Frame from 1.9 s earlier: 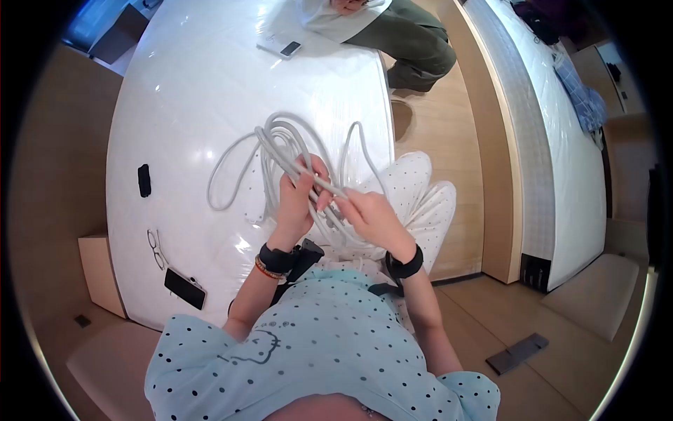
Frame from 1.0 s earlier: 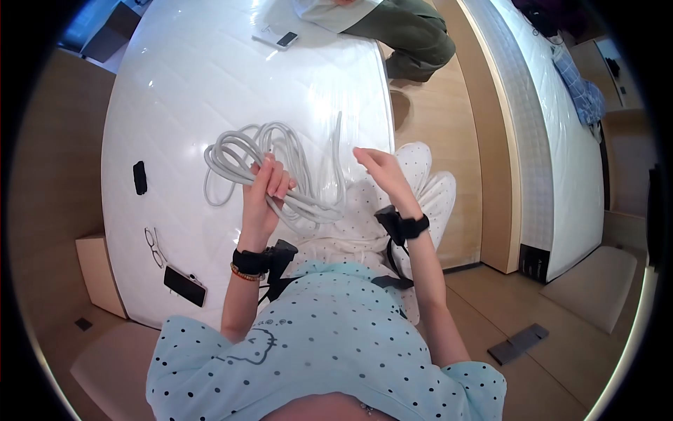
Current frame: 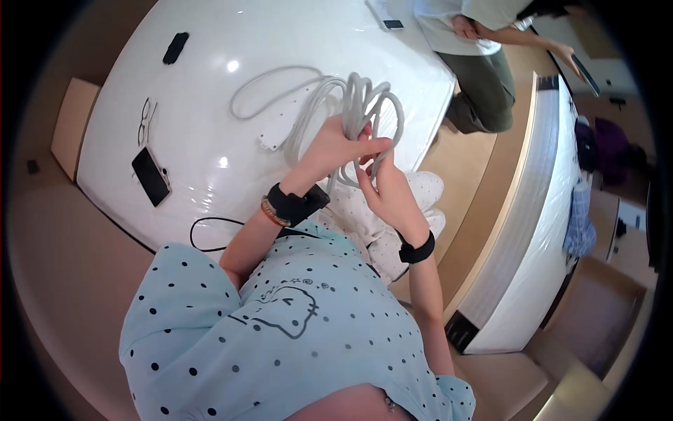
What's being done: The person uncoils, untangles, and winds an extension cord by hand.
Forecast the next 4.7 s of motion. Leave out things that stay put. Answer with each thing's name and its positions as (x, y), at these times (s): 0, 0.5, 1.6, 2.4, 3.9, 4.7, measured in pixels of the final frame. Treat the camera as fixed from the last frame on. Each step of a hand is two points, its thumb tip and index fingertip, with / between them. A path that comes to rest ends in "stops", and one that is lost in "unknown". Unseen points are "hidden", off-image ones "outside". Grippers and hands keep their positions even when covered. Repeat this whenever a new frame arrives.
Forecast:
grey extension cord with white power strip: (352, 114) (359, 110) (397, 175) (380, 148) (372, 134) (421, 173)
left hand: (386, 147)/(371, 133) (388, 149)/(377, 125) (401, 197)/(402, 177) (405, 182)/(394, 172) (417, 178)/(412, 163) (372, 136)/(375, 143)
right hand: (361, 170)/(372, 152) (349, 184)/(377, 130) (382, 196)/(409, 197) outside (365, 187)/(383, 151) (403, 193)/(398, 192)

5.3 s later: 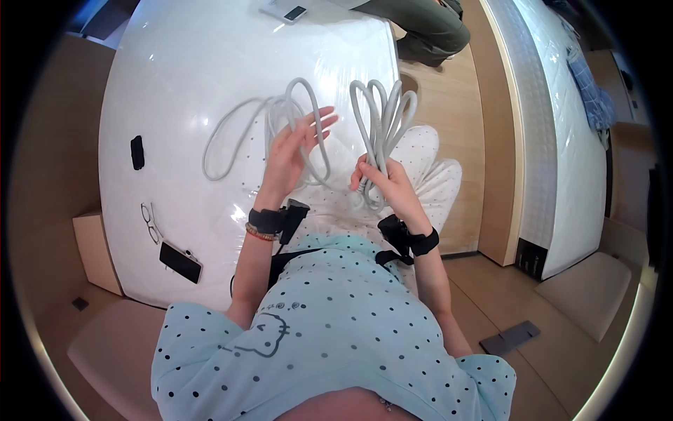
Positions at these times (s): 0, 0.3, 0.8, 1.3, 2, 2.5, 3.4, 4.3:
grey extension cord with white power strip: (376, 142) (343, 130) (325, 137) (371, 137) (388, 151) (371, 136) (353, 160) (389, 167)
left hand: (302, 122)/(316, 132) (329, 132)/(330, 106) (358, 147)/(349, 123) (364, 159)/(353, 126) (328, 150)/(335, 152) (355, 185)/(357, 151) (373, 204)/(384, 127) (311, 147)/(299, 144)
right hand: (364, 164)/(361, 171) (350, 164)/(359, 160) (336, 179)/(353, 149) (350, 176)/(350, 169) (360, 184)/(356, 181) (359, 169)/(357, 156) (345, 203)/(337, 180) (352, 194)/(365, 193)

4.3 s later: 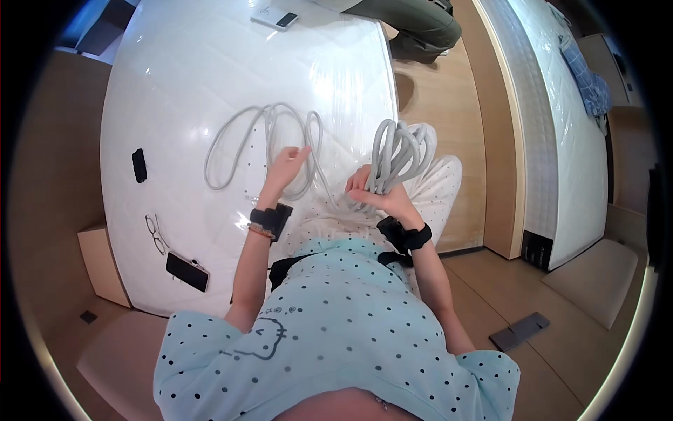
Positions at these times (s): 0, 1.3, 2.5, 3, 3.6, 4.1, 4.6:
grey extension cord with white power strip: (387, 166) (372, 143) (395, 158) (400, 157) (400, 153) (409, 146) (386, 151)
left hand: (309, 151)/(298, 149) (377, 174)/(364, 138) (296, 154)/(285, 158) (306, 139)/(313, 137) (358, 136)/(362, 141) (344, 132)/(347, 127) (365, 188)/(366, 136)
right hand: (352, 195)/(364, 193) (357, 173)/(357, 159) (369, 175)/(366, 172) (375, 177)/(375, 173) (380, 180)/(379, 175) (384, 161)/(382, 159) (367, 176)/(364, 154)

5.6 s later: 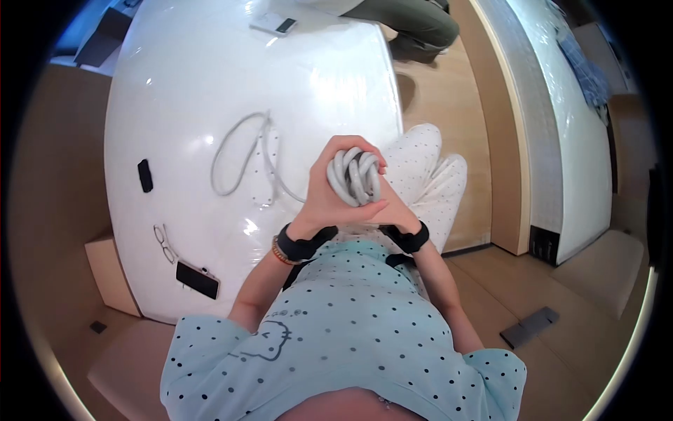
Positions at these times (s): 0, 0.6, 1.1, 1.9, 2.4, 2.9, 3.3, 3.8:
grey extension cord with white power strip: (355, 177) (388, 170) (384, 164) (371, 150) (373, 153) (378, 149) (383, 150) (394, 162)
left hand: (388, 208)/(374, 150) (244, 163)/(237, 157) (262, 151)/(266, 156) (367, 203)/(347, 152) (373, 210)/(347, 153) (377, 209)/(359, 152) (381, 207)/(366, 152) (261, 150)/(243, 152)
right hand: (342, 208)/(340, 181) (364, 195)/(366, 186) (361, 187)/(364, 183) (356, 174)/(352, 161) (361, 174)/(356, 162) (356, 169)/(359, 160) (359, 173)/(359, 159) (373, 176)/(373, 165)

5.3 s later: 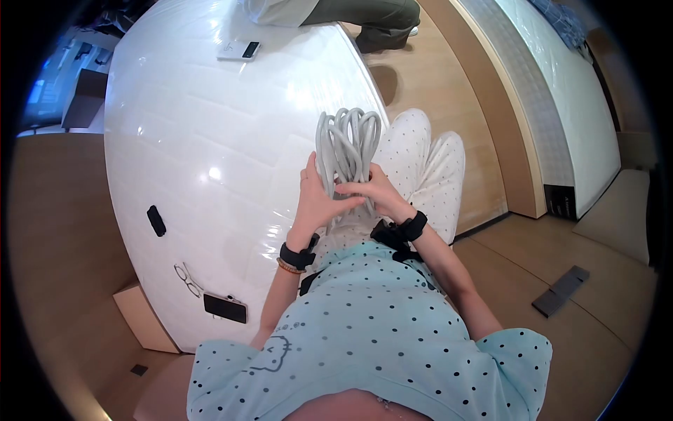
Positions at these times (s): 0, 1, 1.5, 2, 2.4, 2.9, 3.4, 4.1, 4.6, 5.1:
grey extension cord with white power strip: (349, 158) (297, 166) (298, 164) (292, 170) (296, 158) (290, 161) (281, 167) (275, 164) (288, 175) (309, 168)
left hand: (358, 199)/(318, 152) (295, 157)/(294, 160) (286, 162)/(276, 169) (276, 175)/(238, 167) (323, 184)/(302, 155) (290, 195)/(271, 171) (274, 201)/(263, 194) (243, 190)/(237, 192) (245, 184)/(234, 182) (289, 165)/(294, 162)
right hand: (341, 187)/(337, 170) (294, 177)/(291, 165) (289, 181)/(302, 158) (317, 161)/(314, 153) (335, 153)/(335, 141) (314, 163)/(308, 158) (291, 189)/(303, 183) (339, 153)/(325, 141) (441, 145)/(428, 138) (516, 148)/(517, 138)

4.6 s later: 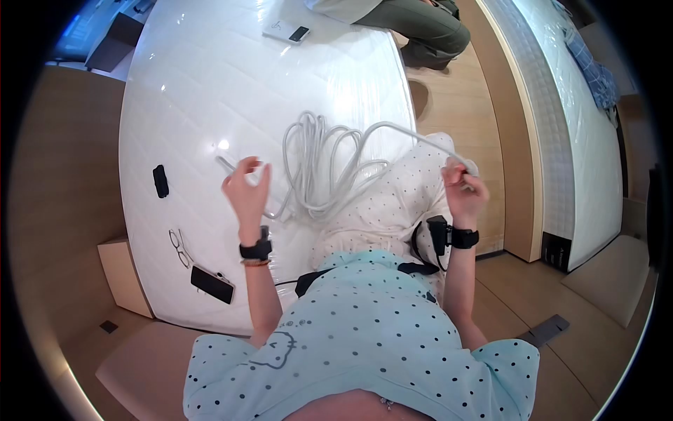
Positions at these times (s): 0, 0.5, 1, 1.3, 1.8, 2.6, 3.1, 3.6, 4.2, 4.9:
grey extension cord with white power strip: (319, 168) (342, 168) (342, 158) (332, 161) (329, 151) (314, 139) (325, 148) (308, 133) (317, 153) (314, 166)
left hand: (271, 167)/(258, 162) (317, 158)/(322, 156) (306, 117)/(317, 101) (274, 156)/(254, 136) (349, 188)/(333, 157) (279, 134)/(273, 102) (332, 216)/(334, 158) (336, 137)/(335, 139) (370, 166)/(374, 171) (356, 168)/(371, 161)
right hand: (470, 177)/(460, 167) (537, 198)/(540, 189) (528, 194)/(528, 182) (498, 182)/(477, 173) (536, 195)/(535, 170) (549, 216)/(548, 196) (514, 220)/(481, 228) (416, 184)/(409, 180) (410, 139)/(397, 171) (400, 151)/(420, 172)

